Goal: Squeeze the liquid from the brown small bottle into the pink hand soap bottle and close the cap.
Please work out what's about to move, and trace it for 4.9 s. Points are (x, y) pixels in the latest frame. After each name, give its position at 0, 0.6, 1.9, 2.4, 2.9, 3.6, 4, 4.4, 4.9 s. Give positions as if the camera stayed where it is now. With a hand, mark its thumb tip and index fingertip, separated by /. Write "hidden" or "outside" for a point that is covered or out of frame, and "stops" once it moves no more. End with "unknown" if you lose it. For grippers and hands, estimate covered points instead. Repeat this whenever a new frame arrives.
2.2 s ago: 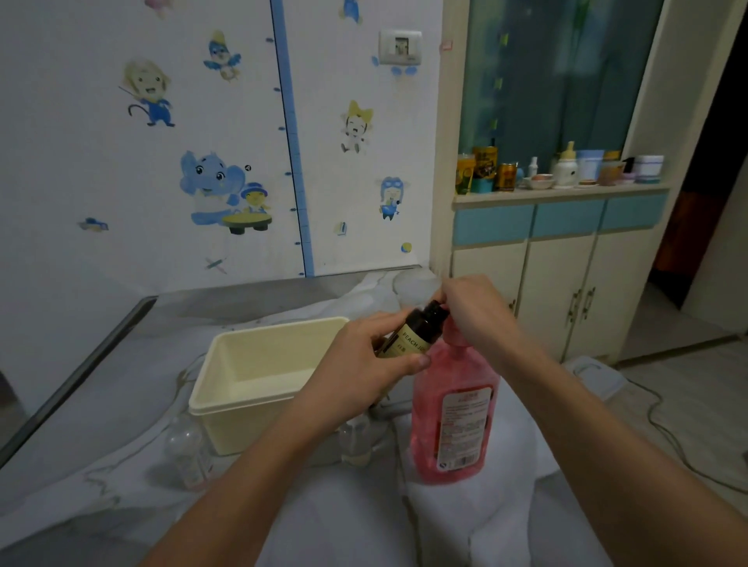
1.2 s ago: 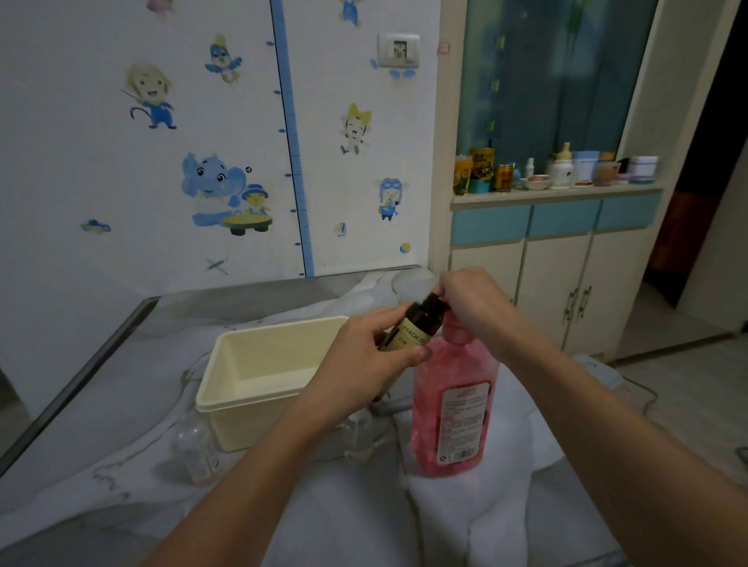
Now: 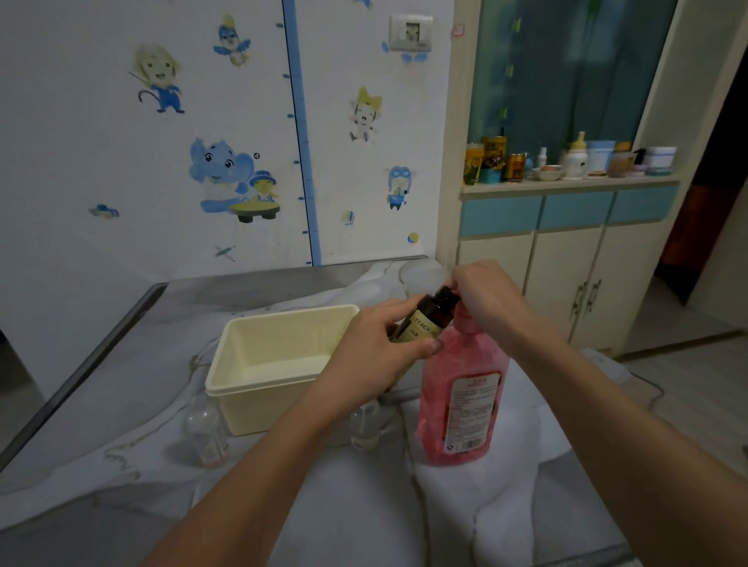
small brown bottle with yellow label: (418, 327) (422, 321) (277, 386) (272, 385) (287, 411) (288, 403) (285, 403) (281, 409) (278, 410)
black spray cap with tube: hidden hidden outside (210, 544) (279, 207) (286, 305) (283, 332) (290, 335) (283, 334)
left hand: (439, 343)/(438, 294) (445, 337)/(443, 289) (308, 367)/(281, 332) (302, 373)/(278, 334) (317, 400)/(295, 361) (321, 390)/(299, 349) (318, 385)/(295, 345) (316, 395)/(283, 337) (311, 389)/(282, 332)
right hand: (449, 304)/(448, 291) (459, 277)/(456, 286) (281, 549)/(226, 552) (217, 560)/(175, 532) (274, 232)/(276, 169) (283, 316)/(283, 277) (279, 338)/(281, 303) (265, 349)/(288, 331) (278, 345)/(284, 328)

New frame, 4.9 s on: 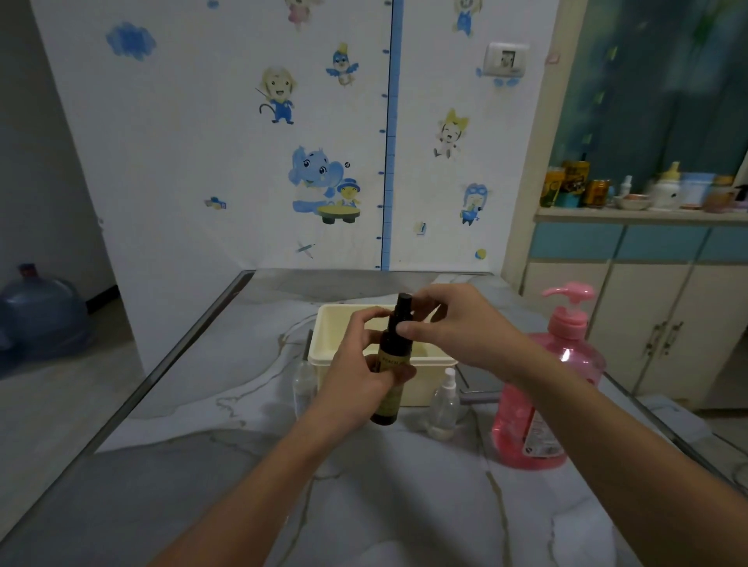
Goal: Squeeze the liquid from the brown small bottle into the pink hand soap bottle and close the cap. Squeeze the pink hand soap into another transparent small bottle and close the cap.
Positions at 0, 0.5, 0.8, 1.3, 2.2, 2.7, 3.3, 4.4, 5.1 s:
small brown bottle with yellow label: (392, 378) (397, 377) (396, 378) (410, 383) (405, 394) (388, 401) (381, 393) stops
black spray cap with tube: (401, 313) (408, 315) (408, 316) (425, 323) (415, 334) (393, 353) (386, 353) stops
small clear bottle with white label: (304, 390) (304, 390) (304, 390) (304, 390) (304, 390) (304, 390) (304, 390) (384, 317) (529, 310)
left hand: (414, 367)/(395, 313) (419, 367)/(401, 312) (419, 366)/(405, 318) (433, 378)/(411, 318) (424, 386)/(403, 335) (390, 392)/(388, 368) (341, 351)/(318, 338) (388, 321)/(379, 288) (536, 321)/(534, 301)
right hand: (395, 322)/(398, 309) (394, 321)/(398, 305) (390, 314)/(404, 301) (404, 336)/(409, 316) (391, 340)/(413, 338) (375, 355)/(395, 353) (406, 270)/(410, 291) (554, 214)/(531, 221) (537, 301)/(530, 311)

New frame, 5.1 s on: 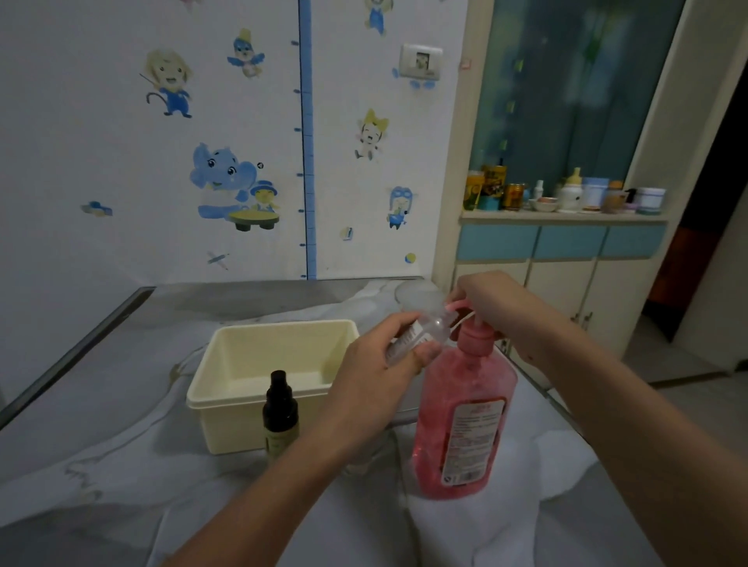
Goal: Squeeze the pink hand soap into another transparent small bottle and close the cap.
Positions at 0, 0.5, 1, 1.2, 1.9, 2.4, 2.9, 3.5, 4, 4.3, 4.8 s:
small clear bottle with white label: (418, 336) (414, 332) (411, 330) (413, 324) (433, 323) (430, 309) (425, 311) (420, 313) (425, 315) (424, 323) (424, 324)
left hand: (440, 340)/(439, 316) (444, 345)/(449, 323) (450, 341)/(457, 321) (451, 336)/(457, 315) (449, 338)/(458, 311) (447, 334)/(452, 302) (447, 337)/(452, 303) (443, 333)/(442, 302) (446, 335)/(450, 302) (447, 341)/(449, 308) (448, 342)/(449, 310)
right hand: (447, 314)/(440, 324) (455, 335)/(438, 323) (454, 335)/(437, 320) (452, 337)/(439, 326) (452, 304)/(436, 318) (446, 301)/(441, 322) (455, 297)/(438, 316) (446, 316)/(433, 308) (444, 315)/(422, 307) (456, 334)/(434, 324) (452, 339)/(431, 327)

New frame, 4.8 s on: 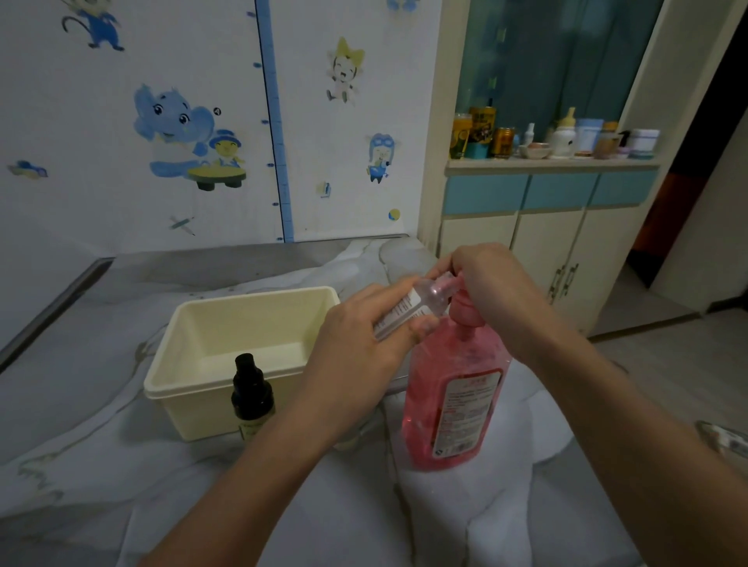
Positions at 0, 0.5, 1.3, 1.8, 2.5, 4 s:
right hand: (442, 307)/(418, 294) (445, 314)/(420, 300) (437, 292)/(415, 291) (448, 258)/(424, 278) (445, 262)/(429, 280) (432, 293)/(414, 291)

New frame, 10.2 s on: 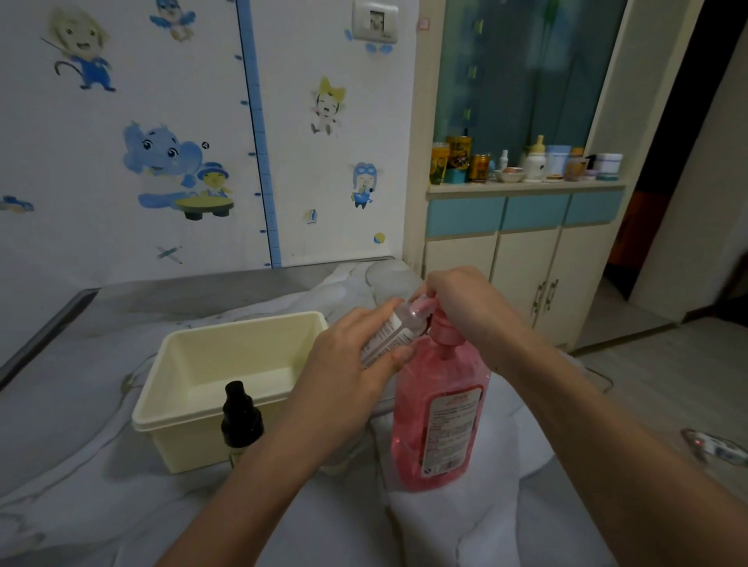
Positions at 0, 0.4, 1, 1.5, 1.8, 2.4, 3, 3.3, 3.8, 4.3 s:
small clear bottle with white label: (392, 333) (390, 333) (391, 333) (390, 329) (392, 332) (378, 350) (236, 333) (147, 357) (85, 395) (87, 437)
white spray cap with tube: hidden hidden hidden hidden hidden hidden outside outside outside (17, 227)
left hand: (417, 345)/(413, 296) (415, 343)/(417, 295) (415, 342)/(412, 298) (415, 341)/(411, 293) (414, 342)/(407, 295) (400, 348)/(389, 323) (254, 332)/(236, 303) (167, 351)/(145, 325) (108, 390)/(91, 355) (119, 425)/(90, 395)
right hand: (426, 320)/(419, 310) (416, 316)/(405, 301) (417, 309)/(405, 306) (416, 304)/(412, 309) (430, 285)/(412, 298) (422, 250)/(410, 283) (232, 461)/(232, 470) outside outside (36, 240)/(43, 186)

